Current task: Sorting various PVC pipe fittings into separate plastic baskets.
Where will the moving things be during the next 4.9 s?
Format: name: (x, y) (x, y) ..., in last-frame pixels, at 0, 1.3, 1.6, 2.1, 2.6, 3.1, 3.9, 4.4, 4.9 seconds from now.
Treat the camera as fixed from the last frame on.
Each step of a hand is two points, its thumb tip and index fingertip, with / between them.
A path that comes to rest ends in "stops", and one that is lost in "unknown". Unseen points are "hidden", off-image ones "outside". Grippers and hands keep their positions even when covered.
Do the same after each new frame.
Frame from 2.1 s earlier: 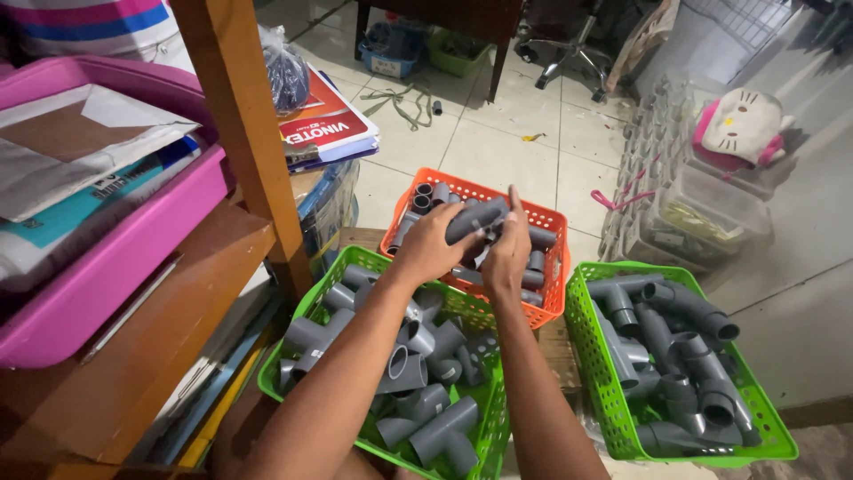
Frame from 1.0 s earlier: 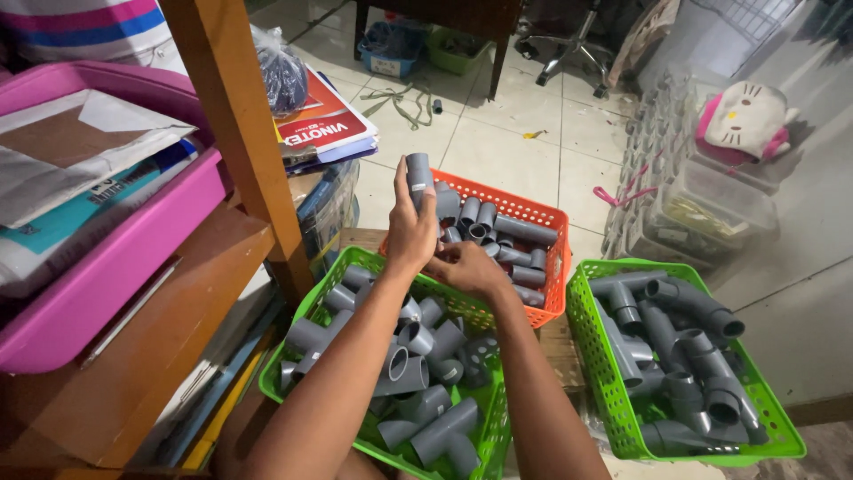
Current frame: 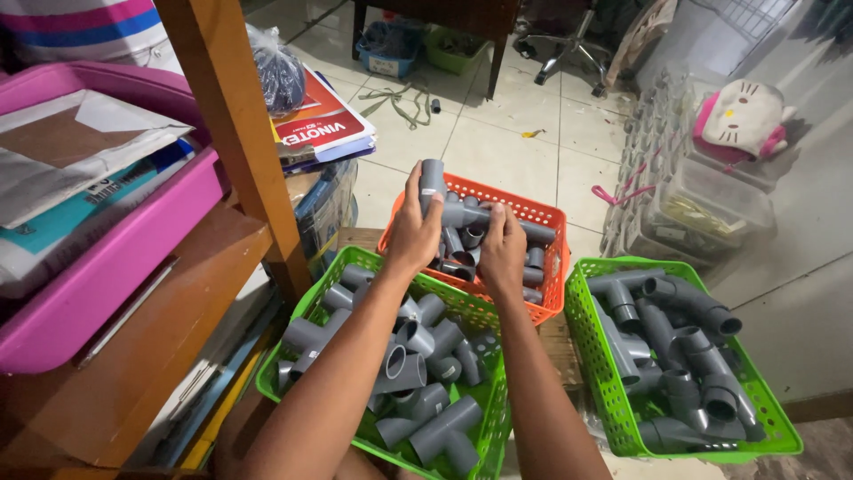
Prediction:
gray PVC tee fitting: (436, 205) (441, 213) (444, 214) (426, 201) (428, 190) (425, 188) (433, 194) (453, 205) (480, 195)
short gray PVC pipe: hidden hidden hidden (410, 163) (390, 173) (381, 175) (390, 183) (413, 184) (447, 164)
short gray PVC pipe: (480, 216) (481, 222) (480, 224) (468, 195) (447, 151) (438, 147) (442, 154) (473, 169) (513, 164)
left hand: (434, 197)/(419, 164) (450, 204)/(430, 169) (449, 207)/(431, 173) (425, 192)/(405, 184) (426, 183)/(392, 183) (415, 181)/(385, 188) (429, 185)/(394, 189) (450, 198)/(420, 188) (449, 186)/(441, 199)
right hand: (498, 206)/(480, 207) (499, 207)/(471, 220) (494, 209)/(463, 220) (457, 228)/(456, 225) (424, 252)/(436, 235) (425, 259)/(441, 257) (487, 209)/(477, 219) (488, 203)/(474, 214) (476, 206)/(494, 200)

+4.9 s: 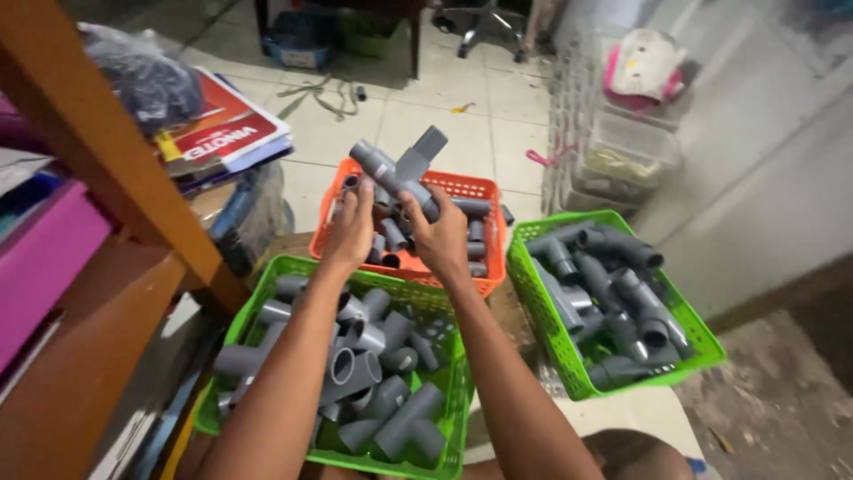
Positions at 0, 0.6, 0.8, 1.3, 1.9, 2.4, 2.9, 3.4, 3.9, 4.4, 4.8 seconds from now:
gray PVC tee fitting: (404, 180) (652, 260) (615, 283) (594, 290) stops
gray PVC tee fitting: hidden hidden hidden hidden hidden (363, 367) (393, 212) (383, 206) (388, 206) (392, 205) (397, 212)
short gray PVC pipe: (364, 153) (684, 216) hidden hidden hidden hidden hidden hidden hidden hidden hidden
short gray PVC pipe: (431, 143) hidden hidden hidden (565, 303) stops
short gray PVC pipe: hidden hidden hidden hidden hidden hidden hidden hidden hidden (426, 215) (443, 201)
left hand: (369, 175)/(368, 190) (389, 200)/(388, 208) (389, 205)/(388, 208) (389, 205)/(389, 212) (385, 203)/(386, 215) (355, 188)/(374, 203) (386, 195)/(395, 217) (399, 209)/(365, 197) (403, 218)/(378, 192) (398, 229)/(389, 190) (403, 235)/(396, 195)
right hand: (401, 192)/(419, 182) (642, 281)/(669, 256) (619, 307)/(632, 274) (512, 338)/(503, 304) (335, 389)/(342, 342) (380, 366)/(376, 334) (408, 231)/(407, 193) (409, 245)/(419, 231) (406, 253)/(437, 231) (435, 209)/(442, 209) (464, 195)/(468, 196)

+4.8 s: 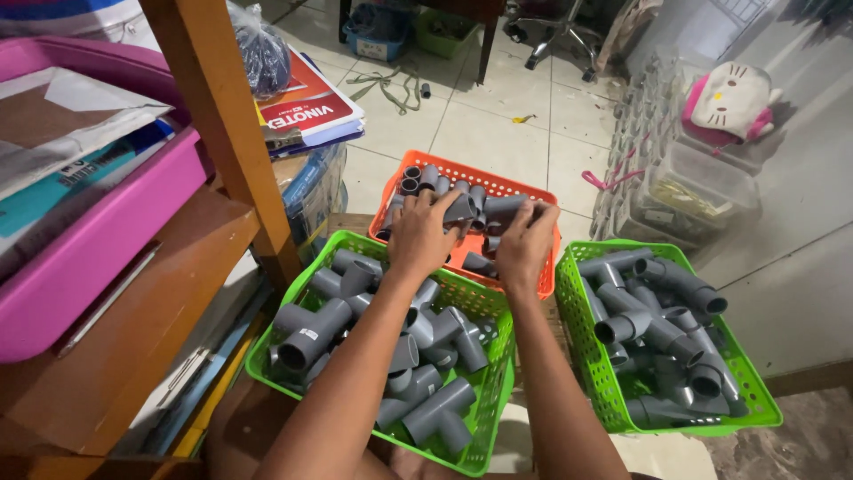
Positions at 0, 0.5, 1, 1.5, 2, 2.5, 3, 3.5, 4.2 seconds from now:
gray PVC tee fitting: (456, 209) (461, 211) (464, 213) (446, 201) (437, 199) (428, 196) (431, 196) (452, 214) (452, 224)
short gray PVC pipe: (504, 207) (494, 207) (487, 210) (457, 190) (425, 167) (397, 167) (396, 178) (427, 181) (428, 192)
short gray PVC pipe: hidden hidden hidden hidden hidden hidden (473, 221) (504, 200) (481, 213)
left hand: (458, 233)/(458, 193) (461, 235)/(459, 199) (460, 236)/(461, 199) (450, 204)/(431, 155) (439, 202)/(417, 158) (421, 185)/(384, 159) (427, 185)/(387, 173) (455, 201)/(427, 167) (463, 215)/(433, 183)
right hand: (526, 204)/(529, 206) (514, 202)/(516, 207) (487, 206)/(485, 192) (463, 245)/(474, 231) (450, 259)/(455, 244) (453, 267)/(458, 254) (494, 207)/(492, 207) (528, 199)/(526, 195) (494, 201)/(482, 186)

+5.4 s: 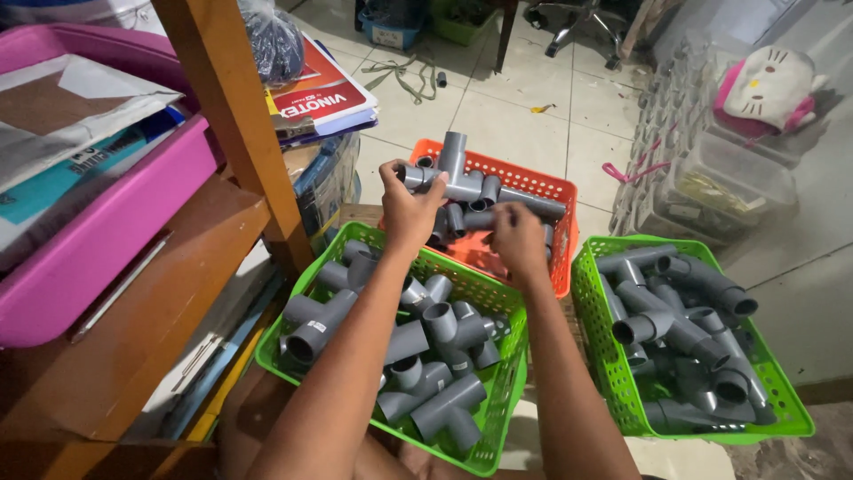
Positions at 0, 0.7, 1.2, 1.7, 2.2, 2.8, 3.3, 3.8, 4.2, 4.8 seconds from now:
gray PVC tee fitting: (452, 179) (464, 188) (465, 186) (475, 203) (492, 191) (677, 289) (630, 282) stops
short gray PVC pipe: (412, 176) (421, 178) (423, 180) (442, 189) (454, 170) (633, 271) hidden hidden hidden hidden
short gray PVC pipe: (454, 143) (471, 153) (470, 154) (490, 170) (518, 159) (701, 263) hidden hidden hidden hidden
short gray PVC pipe: (480, 220) (511, 201) (492, 202) hidden hidden hidden hidden hidden hidden hidden
left hand: (444, 174)/(411, 164) (454, 174)/(421, 168) (463, 180)/(435, 169) (463, 195)/(452, 180) (433, 159)/(438, 151) (439, 168)/(442, 169) (430, 164)/(442, 169) (412, 166)/(431, 164) (274, 322)/(288, 306) (344, 330)/(361, 325)
right hand: (497, 209)/(489, 211) (537, 192)/(531, 198) (471, 215)/(490, 187) (459, 228)/(484, 203) (474, 210)/(507, 193) (663, 310)/(702, 297) (637, 330)/(663, 307) (493, 439)/(510, 395) (512, 406)/(548, 353) (427, 380)/(390, 331)

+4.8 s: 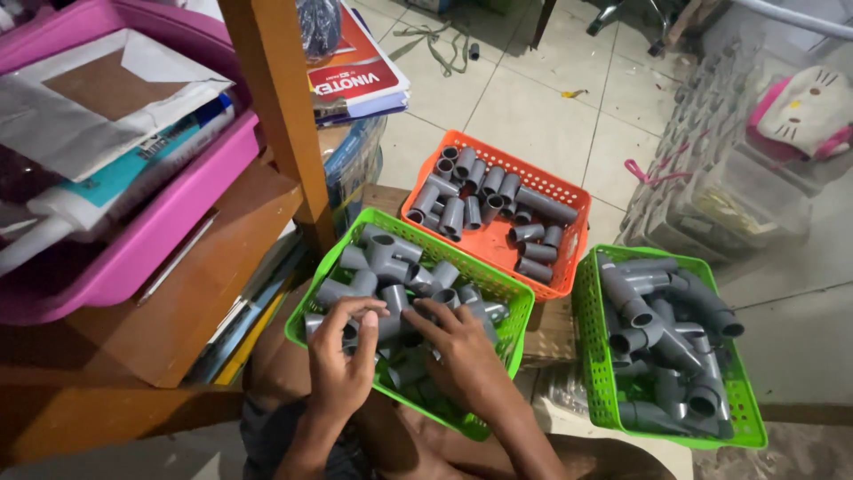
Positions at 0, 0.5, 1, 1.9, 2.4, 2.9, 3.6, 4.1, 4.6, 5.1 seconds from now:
gray PVC tee fitting: (393, 321) (392, 325) (464, 277) (489, 197) (493, 200) (498, 202) (509, 216) (482, 191) (494, 198) (502, 205)
short gray PVC pipe: hidden hidden hidden hidden (525, 204) (544, 186) (528, 205) (470, 158) (479, 169) (489, 178)
short gray PVC pipe: hidden hidden hidden hidden hidden hidden hidden (528, 205) (548, 193) (548, 199)
left hand: (369, 313)/(383, 308) (362, 306)/(374, 298) (399, 302)/(367, 258) (509, 212)/(487, 183) (508, 213)/(492, 184) (511, 216)/(498, 184) (512, 234)/(514, 200) (487, 174)/(461, 177) (505, 187)/(476, 177) (511, 200)/(485, 185)
right hand: (432, 356)/(404, 311) (416, 351)/(411, 305) (464, 309)/(488, 280) (532, 226)/(551, 190) (526, 218)/(536, 200) (561, 192)/(553, 187) (535, 206)/(521, 184) (519, 235)/(525, 212) (571, 191)/(571, 179) (576, 191)/(569, 181)

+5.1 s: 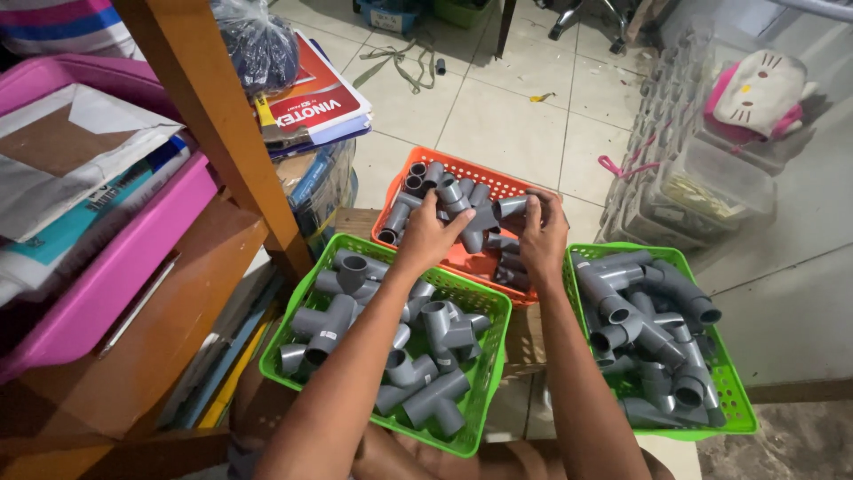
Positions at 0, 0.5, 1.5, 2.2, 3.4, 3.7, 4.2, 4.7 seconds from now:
gray PVC tee fitting: (471, 217) (470, 220) (468, 212) (471, 218) (473, 224) (462, 205) (454, 197) (448, 189)
short gray PVC pipe: (450, 193) (451, 193) (445, 192) (453, 195) (457, 200) (428, 187) (418, 184) (405, 182)
short gray PVC pipe: (512, 207) (513, 203) (521, 207) (510, 212) (500, 225) (484, 184) (471, 171) (455, 156)
left hand: (473, 212)/(448, 199) (466, 216)/(444, 199) (469, 209)/(443, 192) (473, 217)/(451, 195) (477, 223)/(449, 192) (457, 197)/(424, 184) (448, 189)/(414, 180) (438, 178)/(412, 181)
right hand: (538, 197)/(531, 187) (534, 197)/(532, 190) (548, 199)/(520, 199) (536, 196)/(520, 205) (516, 205)/(499, 208) (490, 231)/(493, 218) (494, 225)/(512, 212) (497, 207)/(501, 199)

